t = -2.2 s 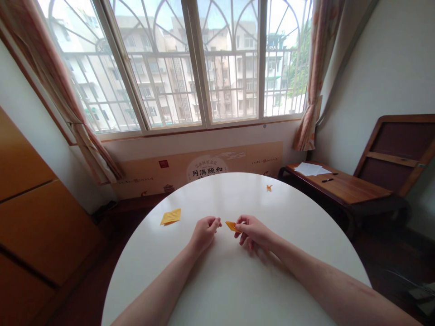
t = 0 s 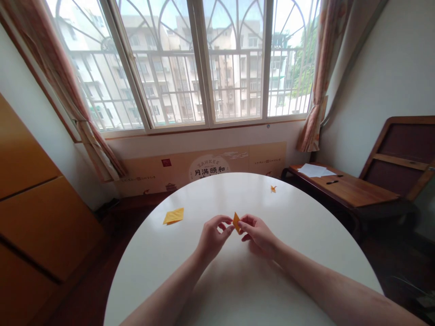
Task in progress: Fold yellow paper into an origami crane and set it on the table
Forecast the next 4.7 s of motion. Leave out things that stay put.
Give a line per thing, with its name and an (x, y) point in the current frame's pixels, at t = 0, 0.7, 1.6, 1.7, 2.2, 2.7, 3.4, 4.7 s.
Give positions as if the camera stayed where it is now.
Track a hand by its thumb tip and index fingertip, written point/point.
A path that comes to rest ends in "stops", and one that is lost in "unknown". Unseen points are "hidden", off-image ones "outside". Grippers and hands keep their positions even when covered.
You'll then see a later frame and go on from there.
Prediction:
right hand: (236, 223)/(238, 227) (234, 228)/(234, 230) (236, 226)/(235, 230) (236, 226)/(235, 229) (236, 229)/(235, 232) (237, 231)/(235, 234) stops

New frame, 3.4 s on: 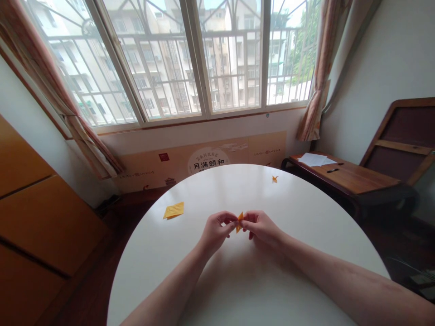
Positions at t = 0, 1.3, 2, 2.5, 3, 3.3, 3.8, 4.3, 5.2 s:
small yellow folded origami paper: (239, 222) (239, 221) (239, 221) (240, 219) (241, 221) (241, 219) (239, 216) (238, 223) (237, 213)
right hand: (239, 224)/(239, 227) (241, 223)/(238, 226) (239, 221)/(238, 226) (240, 219)/(238, 223) (240, 218)/(241, 223) (240, 214)/(239, 223) (238, 218)/(238, 224) (235, 223)/(239, 231) (238, 217)/(236, 219)

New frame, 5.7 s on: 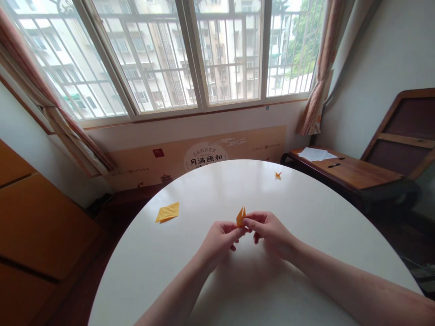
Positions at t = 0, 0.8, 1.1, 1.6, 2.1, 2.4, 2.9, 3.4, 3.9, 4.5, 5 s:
left hand: (249, 229)/(249, 236) (238, 223)/(238, 224) (238, 223)/(239, 226) (240, 225)/(247, 226) (245, 224)/(240, 225) (247, 226)/(237, 222) (246, 223)/(241, 224) (249, 226)/(244, 227) (248, 225)/(241, 228) (247, 221)/(244, 226) (245, 221)/(244, 228)
right hand: (243, 221)/(238, 225) (242, 223)/(239, 225) (242, 223)/(238, 225) (243, 222)/(239, 224) (241, 223)/(240, 229) (242, 225)/(242, 233) (243, 224)/(241, 229) (243, 224)/(242, 231) (243, 223)/(239, 231) (245, 221)/(243, 231) (244, 224)/(242, 231)

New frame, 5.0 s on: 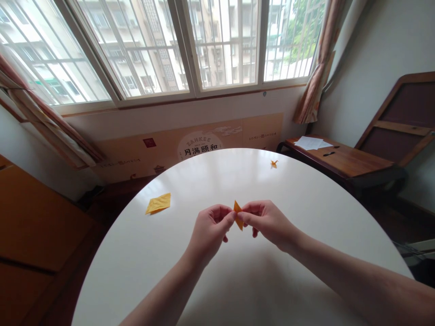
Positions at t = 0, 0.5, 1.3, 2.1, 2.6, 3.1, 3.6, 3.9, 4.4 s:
small yellow folded origami paper: (239, 215) (239, 213) (238, 217) (234, 225) (235, 231) (239, 213) stops
left hand: (238, 212)/(237, 218) (237, 209)/(238, 219) (239, 212)/(236, 218) (231, 234)/(235, 234) (233, 238)/(237, 241) (224, 209)/(223, 219) (239, 216)/(235, 223) stops
right hand: (236, 215)/(235, 222) (237, 212)/(237, 219) (236, 216)/(239, 224) (238, 232)/(241, 237) (240, 238)/(243, 242) (239, 214)/(239, 220) (240, 221)/(234, 226) (244, 214)/(239, 209) (236, 217)/(233, 216)

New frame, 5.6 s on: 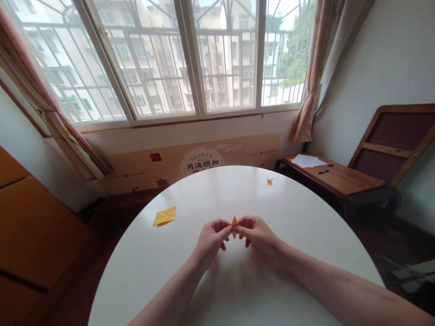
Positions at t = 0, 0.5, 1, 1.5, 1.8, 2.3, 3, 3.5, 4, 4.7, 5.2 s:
small yellow folded origami paper: (235, 226) (237, 227) (238, 228) (236, 227) (236, 228) (237, 225) (237, 224) (236, 230) (236, 223) (238, 218) (239, 222)

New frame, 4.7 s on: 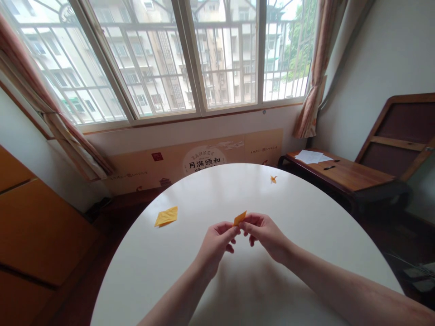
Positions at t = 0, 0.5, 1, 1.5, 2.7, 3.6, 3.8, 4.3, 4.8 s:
small yellow folded origami paper: (240, 219) (241, 223) (238, 225) (241, 227) (240, 228) (241, 230) (240, 233) (242, 224) (242, 226)
left hand: (243, 227)/(241, 233) (236, 226)/(235, 224) (239, 224)/(239, 229) (242, 228)/(239, 231) (242, 227)/(240, 231) (242, 227)/(241, 231) (243, 228)/(241, 233) stops
right hand: (239, 224)/(236, 226) (241, 225)/(240, 228) (238, 226)/(236, 230) (240, 228)/(239, 233) (240, 227)/(236, 231) (240, 230)/(239, 237) (240, 234)/(240, 240) (241, 226)/(240, 230) (241, 227)/(239, 230)

